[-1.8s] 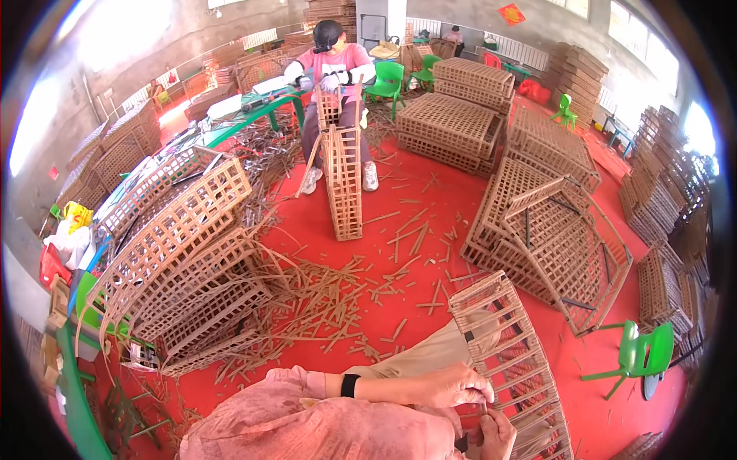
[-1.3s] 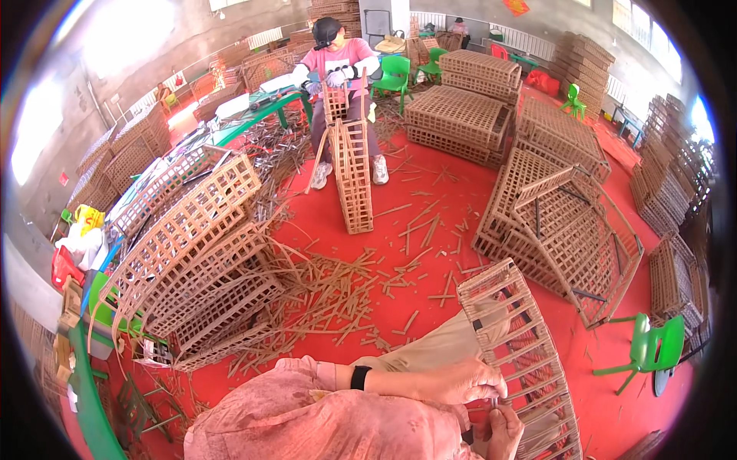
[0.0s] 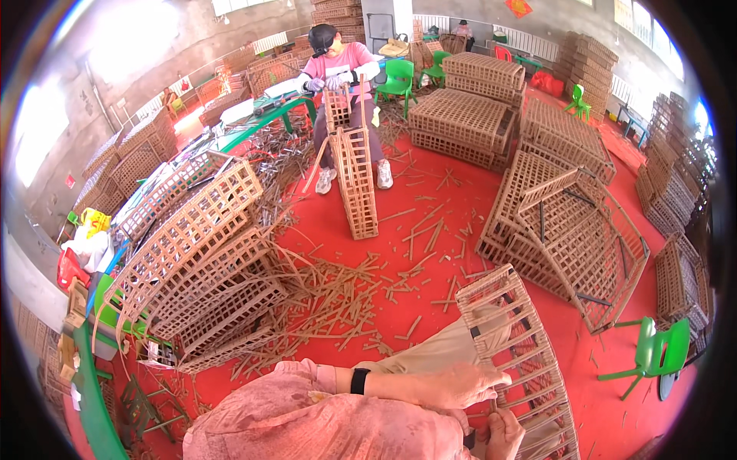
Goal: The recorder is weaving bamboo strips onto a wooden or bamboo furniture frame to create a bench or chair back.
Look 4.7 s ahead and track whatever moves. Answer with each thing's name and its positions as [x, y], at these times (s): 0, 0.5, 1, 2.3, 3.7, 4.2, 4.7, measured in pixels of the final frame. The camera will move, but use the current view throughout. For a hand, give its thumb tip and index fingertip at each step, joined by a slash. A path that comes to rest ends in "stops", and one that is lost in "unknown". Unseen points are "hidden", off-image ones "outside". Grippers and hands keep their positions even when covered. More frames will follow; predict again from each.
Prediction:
curved woven lattice frame: [525, 362] [525, 362] [524, 363] [527, 371] [528, 376] [531, 381] [529, 372]
left hand: [493, 397]/[495, 388] [486, 401]/[488, 393] [483, 403]/[495, 395] [498, 397]/[499, 400] [508, 349]/[509, 355] [477, 281]/[472, 272] [495, 273]/[479, 285]
right hand: [494, 415]/[488, 412] [495, 413]/[491, 408] [495, 413]/[492, 407] [489, 423]/[494, 413] [542, 456]/[537, 452] [559, 453]/[553, 451] [567, 446]/[560, 444]

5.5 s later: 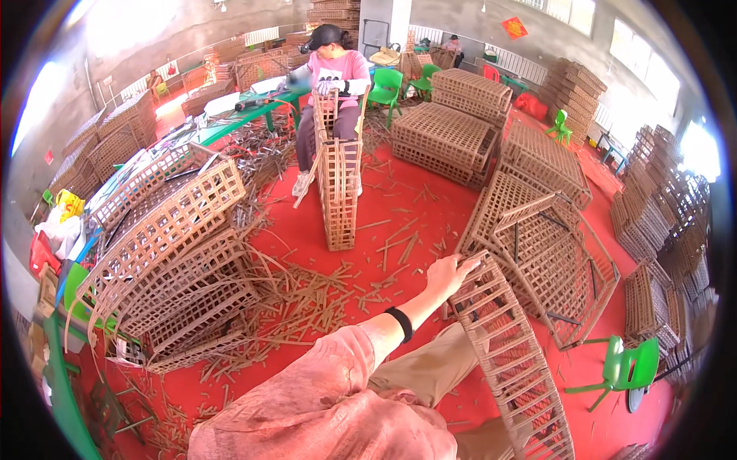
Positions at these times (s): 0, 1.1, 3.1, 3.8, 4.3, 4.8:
curved woven lattice frame: [512, 356] [518, 352] [486, 393] [513, 422] [529, 421] [527, 418]
right hand: [555, 444]/[546, 444] [555, 444]/[548, 441] outside outside outside outside

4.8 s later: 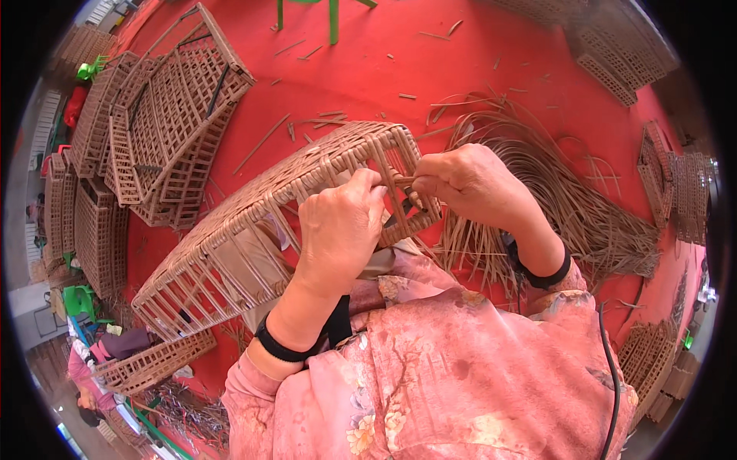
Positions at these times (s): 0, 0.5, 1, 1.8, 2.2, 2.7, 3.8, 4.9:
curved woven lattice frame: [271, 224] [267, 228] [262, 237] [255, 243] [250, 250] [247, 253] [246, 256] [248, 261]
bunch of long bamboo weaving strips: [403, 182] [411, 175] [397, 178] [386, 187] [371, 193] [362, 199] [339, 213] [314, 219]
left hand: [381, 187]/[374, 182] [355, 207]/[351, 202] [355, 217]/[339, 191] [316, 237]/[312, 227] [300, 235]/[289, 216] [286, 252]/[274, 234] [264, 264]/[250, 247] [229, 280]/[225, 266]
right hand: [419, 187]/[429, 184] [459, 165]/[462, 163] [448, 157]/[450, 159] [477, 147]/[480, 151] [459, 144]/[463, 150] [463, 148]/[466, 153] [464, 151]/[466, 155] [481, 140]/[478, 138]

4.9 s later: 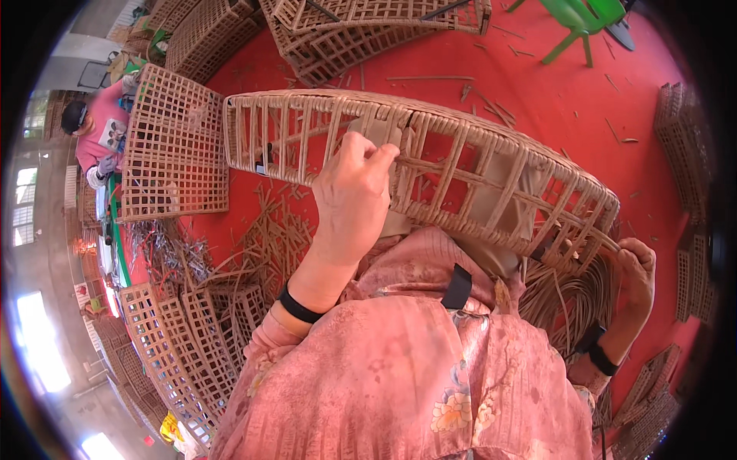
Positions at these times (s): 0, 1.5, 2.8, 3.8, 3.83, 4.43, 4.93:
curved woven lattice frame: [420, 167] [411, 160] [403, 159] [441, 169] [441, 169] [423, 168] [405, 163]
bunch of long bamboo weaving strips: [501, 190] [488, 188] [437, 172] [501, 197] [501, 196] [469, 181] [435, 165]
left hand: [379, 164]/[393, 150] [364, 159]/[364, 140] [309, 145]/[308, 130] [282, 133]/[283, 126] [283, 133]/[283, 126] [288, 137]/[289, 127] [297, 138]/[298, 129]
right hand: [622, 250]/[620, 246] [621, 259]/[620, 262] [604, 261]/[606, 257] [598, 262]/[585, 274] [596, 264]/[581, 278] [616, 266]/[616, 260] [604, 266]/[598, 270]

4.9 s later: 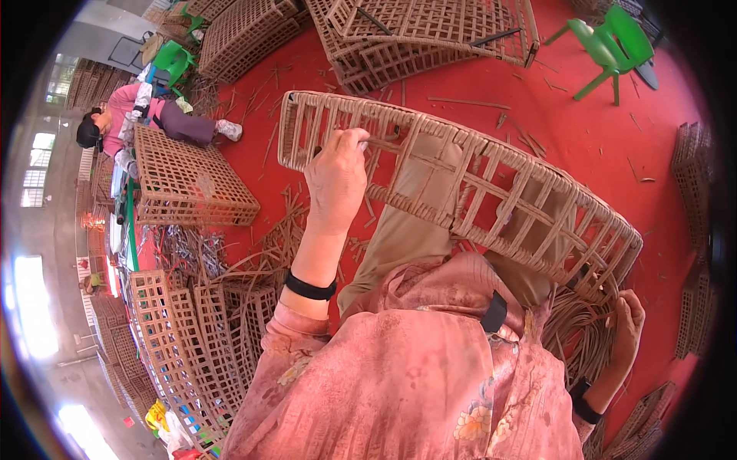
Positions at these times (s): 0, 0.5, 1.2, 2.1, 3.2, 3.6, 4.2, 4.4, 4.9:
curved woven lattice frame: [463, 184] [460, 180] [457, 174] [443, 171] [429, 163] [430, 160] [429, 156] [425, 155] [418, 155]
bunch of long bamboo weaving strips: [489, 190] [487, 188] [477, 180] [469, 175] [360, 158] [357, 152] [333, 146] stops
left hand: [359, 143]/[362, 135] [361, 149]/[368, 137] [342, 153]/[347, 121] [336, 129]/[335, 128] [337, 138]/[336, 133] [328, 139]/[323, 119] [303, 134]/[301, 127] [302, 132]/[294, 127] [304, 126]/[294, 125]
right hand: [622, 297]/[616, 300] [629, 294]/[626, 299] [629, 292]/[626, 290] [640, 243]/[649, 222] [370, 175]/[381, 182] [374, 166]/[388, 178] [350, 160]/[370, 168] [349, 159]/[370, 168] [341, 154]/[361, 163]

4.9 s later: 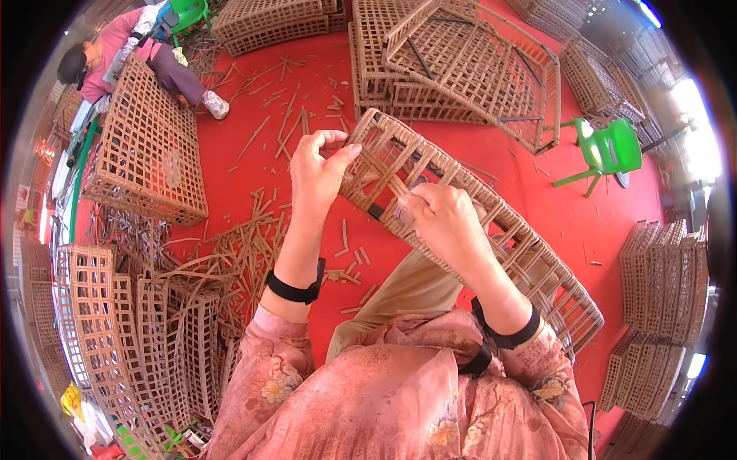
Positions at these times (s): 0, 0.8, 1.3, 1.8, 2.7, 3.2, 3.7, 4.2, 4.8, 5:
curved woven lattice frame: [474, 224] [470, 224] [473, 226] [462, 232] [506, 261] [499, 269] [499, 269] [496, 269] [497, 267] [514, 271]
bunch of long bamboo weaving strips: [391, 182] [381, 173] [371, 167] [415, 202] [496, 267] [514, 291] [520, 297] [522, 297] [523, 286] [511, 280]
left hand: [357, 145]/[341, 138] [340, 128]/[343, 135] [313, 106]/[314, 106] [261, 93]/[268, 99] [431, 221]/[445, 211] [424, 213]/[435, 205] [424, 206]/[432, 199] [423, 207]/[429, 199] [429, 212]/[438, 203] [482, 260]/[498, 254]
right hand: [405, 197]/[416, 212] [395, 187]/[406, 200] [394, 213]/[401, 189] [437, 289]/[434, 267] [510, 306]/[518, 298] [532, 325]/[538, 322] [556, 370]/[561, 363] [574, 361]/[577, 359] [583, 328]/[588, 323] [549, 327]/[554, 323]

